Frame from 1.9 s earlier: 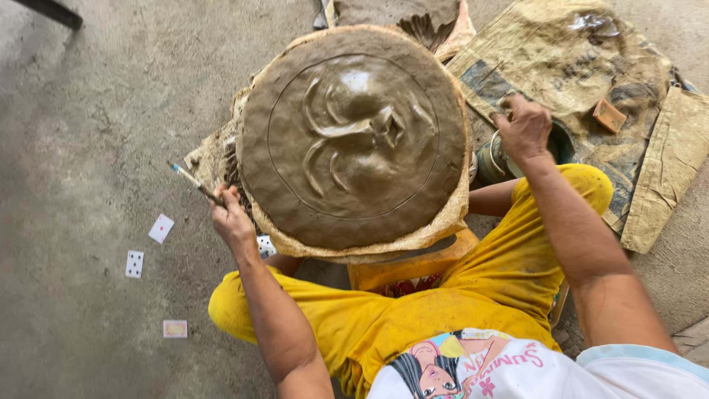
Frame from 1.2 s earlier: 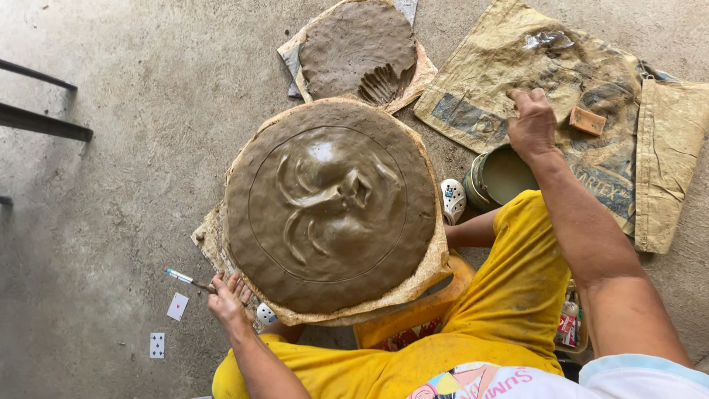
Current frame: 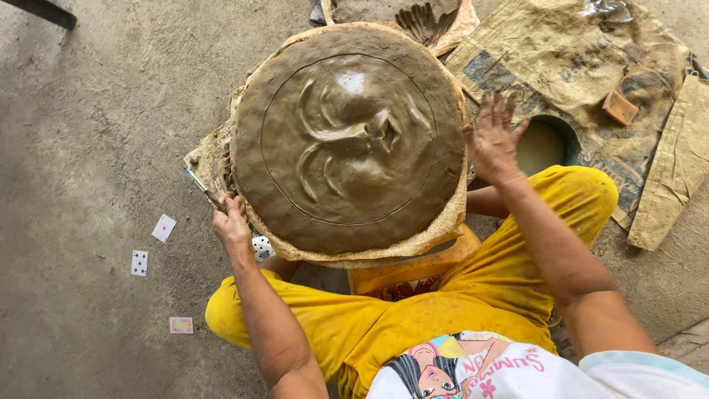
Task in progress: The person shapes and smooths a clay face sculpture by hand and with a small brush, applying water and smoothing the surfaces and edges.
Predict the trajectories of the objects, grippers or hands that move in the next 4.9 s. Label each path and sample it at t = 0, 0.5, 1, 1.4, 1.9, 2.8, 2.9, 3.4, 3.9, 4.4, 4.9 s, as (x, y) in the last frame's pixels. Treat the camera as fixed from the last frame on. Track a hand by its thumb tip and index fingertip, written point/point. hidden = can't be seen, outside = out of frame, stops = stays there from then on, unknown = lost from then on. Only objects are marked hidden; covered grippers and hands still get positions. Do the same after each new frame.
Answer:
left hand: (226, 198)/(230, 194) (227, 197)/(233, 195) (230, 204)/(235, 203) (231, 206)/(237, 204) (231, 208)/(236, 207) (231, 206)/(236, 206) (230, 206)/(237, 206) (229, 208)/(235, 206) (237, 205)/(239, 205) (231, 205)/(232, 203) (230, 200)/(230, 203)
right hand: (464, 128)/(487, 94) (455, 124)/(475, 93) (459, 177)/(453, 151) (442, 188)/(447, 157) (466, 167)/(465, 139) (464, 182)/(459, 154) (455, 196)/(455, 159) (446, 183)/(458, 148) (451, 213)/(441, 182) (441, 141)/(467, 101) (448, 150)/(476, 109)

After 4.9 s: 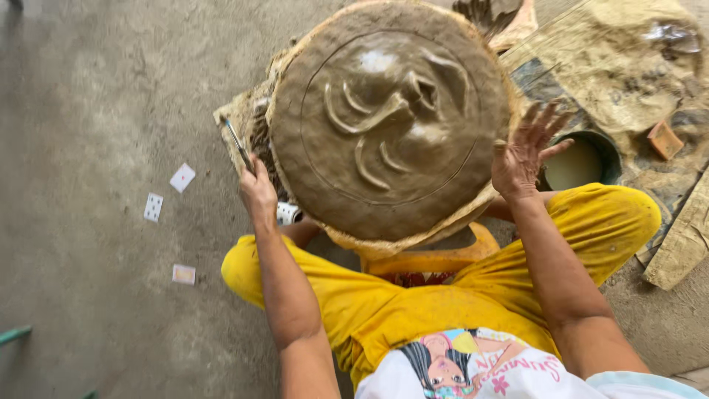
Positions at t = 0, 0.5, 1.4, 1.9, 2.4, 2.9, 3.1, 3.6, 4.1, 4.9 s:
round clay face sculpture: (390, 120) (395, 113) (378, 131) (374, 137) (374, 130) (379, 132) (379, 139) (373, 144) (371, 140) (372, 133)
small blue-tipped paintbrush: (238, 145) (210, 153) (234, 155) (246, 198) (245, 201) (209, 122) (234, 104) (243, 100) (239, 108) (240, 120)
left hand: (257, 157)/(256, 161) (237, 155)/(249, 149) (249, 155)/(263, 157) (250, 194)/(261, 172) (253, 191)/(263, 169) (220, 137)/(225, 137) (248, 119)/(250, 121) (251, 113)/(251, 109) (249, 121)/(249, 117) (252, 137)/(234, 120)
right hand: (489, 141)/(526, 104) (466, 149)/(500, 109) (498, 164)/(494, 149) (500, 169)/(493, 153) (490, 173)/(490, 161) (501, 167)/(497, 151) (503, 172)/(497, 151) (501, 169)/(495, 147) (492, 175)/(489, 156) (488, 182)/(487, 165)

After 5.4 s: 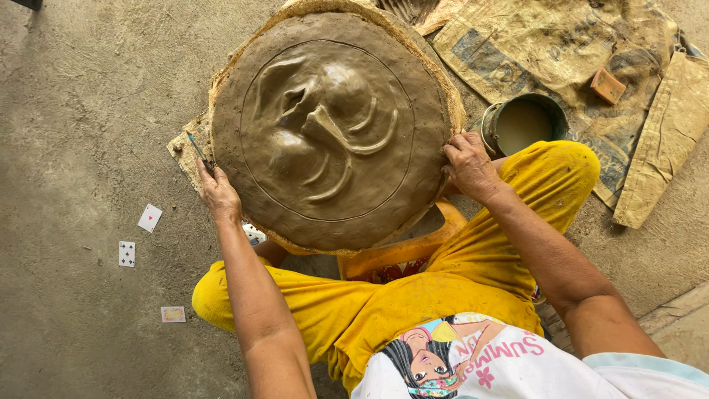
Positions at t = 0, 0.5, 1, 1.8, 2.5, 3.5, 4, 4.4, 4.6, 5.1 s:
small blue-tipped paintbrush: (202, 156) (207, 161) (213, 171) (227, 196) (246, 211) (195, 154) (204, 164) (210, 168) (216, 174) (227, 189)
left hand: (217, 169)/(196, 160) (223, 176)/(202, 166) (230, 185)/(210, 178) (244, 205)/(223, 202) (263, 213)/(241, 212) (208, 163)/(201, 153) (220, 176)/(208, 169) (225, 178)/(207, 174) (231, 183)/(213, 176) (244, 201)/(226, 195)
right hand: (445, 167)/(444, 148) (446, 170)/(444, 155) (439, 183)/(442, 168) (441, 186)/(443, 169) (440, 188)/(443, 173) (455, 160)/(449, 149) (451, 165)/(447, 151) (447, 171)/(446, 157) stops

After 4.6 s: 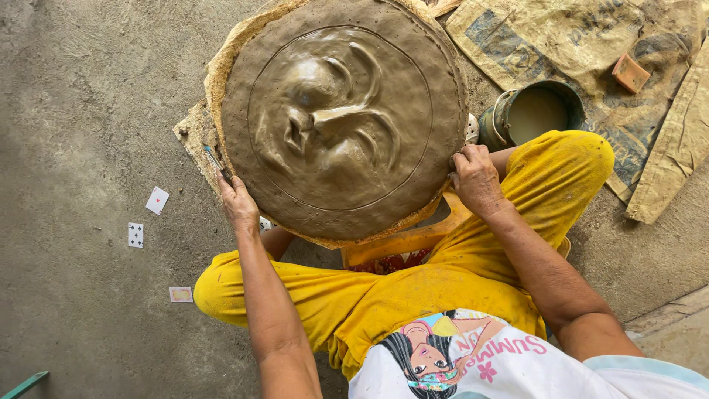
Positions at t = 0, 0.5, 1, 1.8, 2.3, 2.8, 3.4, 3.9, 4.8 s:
small blue-tipped paintbrush: (218, 166) (229, 182) (244, 193) (206, 189) (206, 163) (218, 175) (235, 188) (245, 202) (215, 169)
left hand: (233, 176)/(214, 168) (246, 194)/(228, 187) (260, 202)/(241, 191) (222, 199)/(207, 191) (222, 174)/(215, 164) (234, 186)/(211, 178) (252, 200)/(228, 190) (264, 212)/(241, 203) (230, 178)/(219, 167)
right hand: (455, 176)/(454, 162) (457, 175)/(454, 162) (454, 179)/(454, 166) (468, 155)/(462, 147) (468, 141)/(464, 130) (464, 158)/(461, 144) (463, 165)/(461, 150) (461, 175)/(458, 157) (467, 157)/(464, 140)

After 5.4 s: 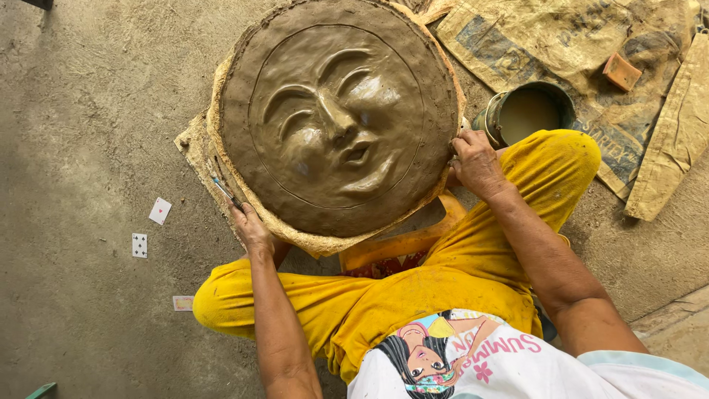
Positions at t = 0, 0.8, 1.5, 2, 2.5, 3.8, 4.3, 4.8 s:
small blue-tipped paintbrush: (228, 194) (247, 216) (264, 226) (202, 186) (223, 196) (203, 186) (212, 184) (223, 192)
left hand: (244, 205)/(227, 198) (264, 220)/(245, 218) (278, 226)/(258, 223) (222, 193)/(211, 181) (238, 202)/(230, 193) (215, 195)/(210, 185) (228, 191)/(219, 179) (240, 201)/(229, 189)
right hand: (456, 162)/(453, 143) (453, 171)/(450, 152) (454, 170)/(452, 153) (461, 150)/(453, 135) (454, 156)/(452, 140) (454, 148)/(453, 128) stops

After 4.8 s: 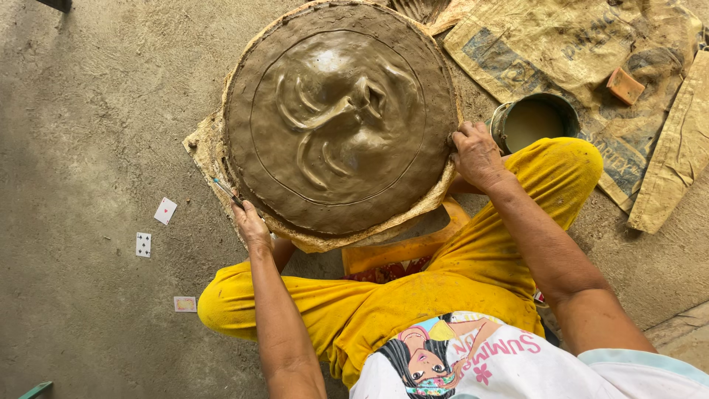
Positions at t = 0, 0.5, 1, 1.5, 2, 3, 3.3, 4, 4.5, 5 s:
small blue-tipped paintbrush: (229, 193) (241, 203) (258, 223) (215, 181) (226, 188) (251, 213) (261, 222) (277, 235) (279, 271) (423, 257)
small lump of clay: hidden hidden hidden hidden hidden hidden hidden hidden (463, 205) (422, 245)
left hand: (246, 202)/(236, 190) (259, 213)/(243, 206) (274, 228)/(258, 224) (231, 185)/(225, 176) (241, 195)/(229, 189) (264, 219)/(254, 214) (276, 227)/(265, 222) (294, 239)/(285, 235) (306, 251)/(303, 241) (429, 272)/(418, 240)
right hand: (457, 153)/(455, 138) (452, 160)/(453, 147) (450, 169)/(452, 153) (457, 159)/(455, 138) (455, 148)/(452, 137) (446, 171)/(445, 158) (447, 176)/(444, 161) (439, 199)/(439, 181) (468, 219)/(466, 198) (427, 254)/(427, 237)

